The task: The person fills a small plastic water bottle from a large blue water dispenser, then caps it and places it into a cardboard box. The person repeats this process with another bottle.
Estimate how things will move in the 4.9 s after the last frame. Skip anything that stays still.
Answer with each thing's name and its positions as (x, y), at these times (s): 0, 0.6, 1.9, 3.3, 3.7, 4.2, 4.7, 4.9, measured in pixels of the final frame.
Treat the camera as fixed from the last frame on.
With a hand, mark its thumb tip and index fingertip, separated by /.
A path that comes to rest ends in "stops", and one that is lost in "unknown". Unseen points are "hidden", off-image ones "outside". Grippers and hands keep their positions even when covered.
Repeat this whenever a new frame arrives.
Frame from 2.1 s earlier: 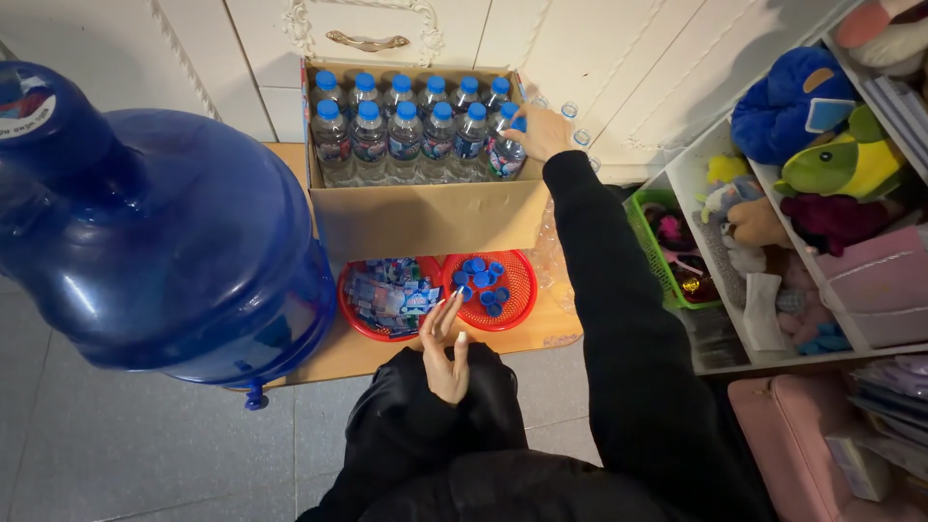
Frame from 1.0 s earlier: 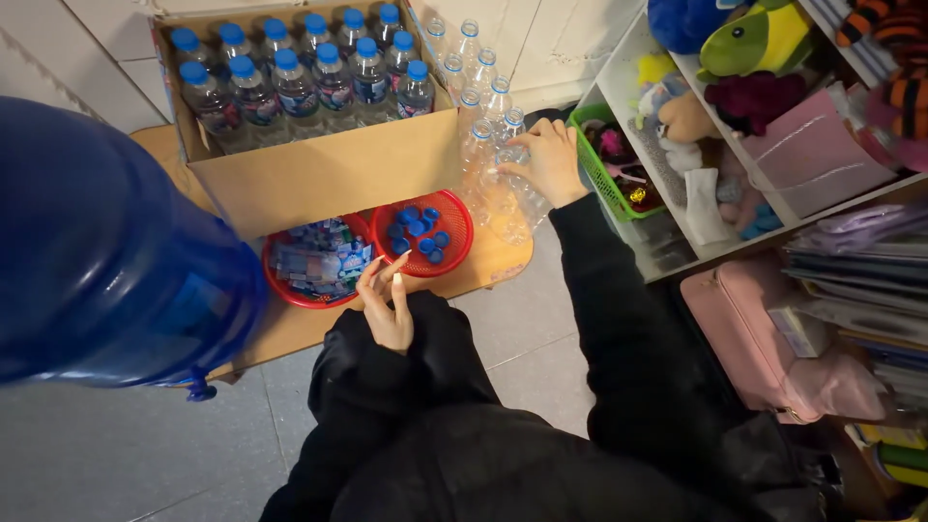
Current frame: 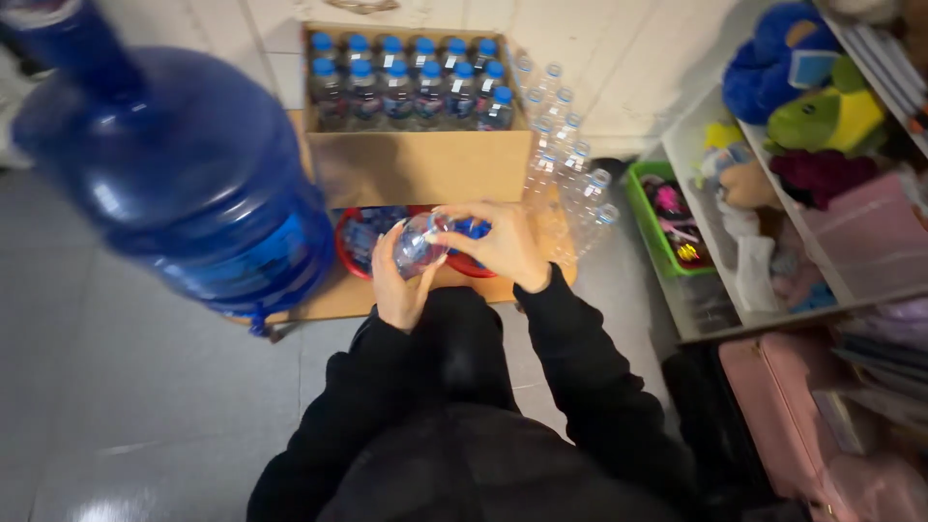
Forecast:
clear uncapped plastic bottle: (418, 244) (298, 356) (278, 352) (276, 360) stops
left hand: (443, 265)/(396, 230) (327, 359)/(283, 357) (313, 346)/(266, 347) (302, 349)/(260, 352) stops
right hand: (432, 241)/(437, 212) (256, 330)/(242, 319) (250, 333)/(245, 325) (243, 338)/(245, 329) stops

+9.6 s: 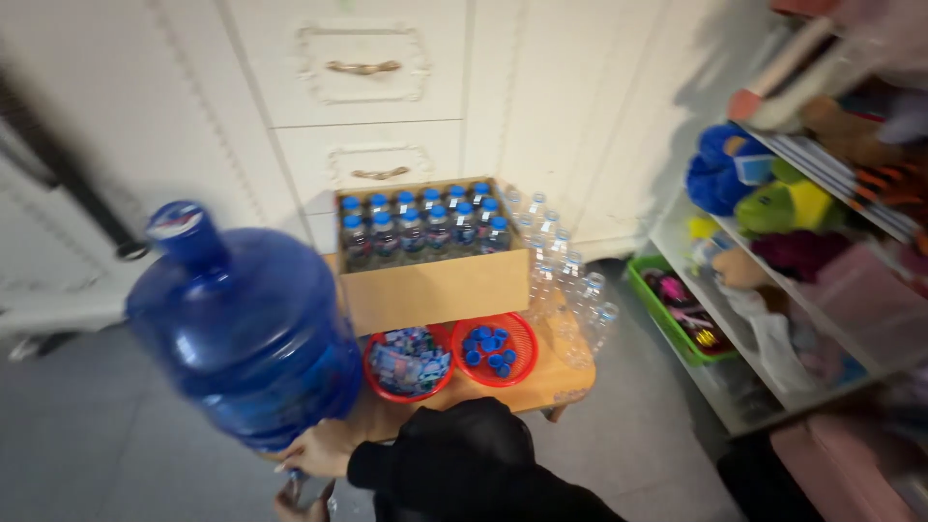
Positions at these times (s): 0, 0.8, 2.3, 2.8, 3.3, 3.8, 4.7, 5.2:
left hand: (333, 475)/(288, 479) (334, 481)/(292, 488) (325, 488)/(284, 493) stops
right hand: (280, 463)/(279, 456) (279, 470)/(283, 461) (268, 477)/(273, 469) stops

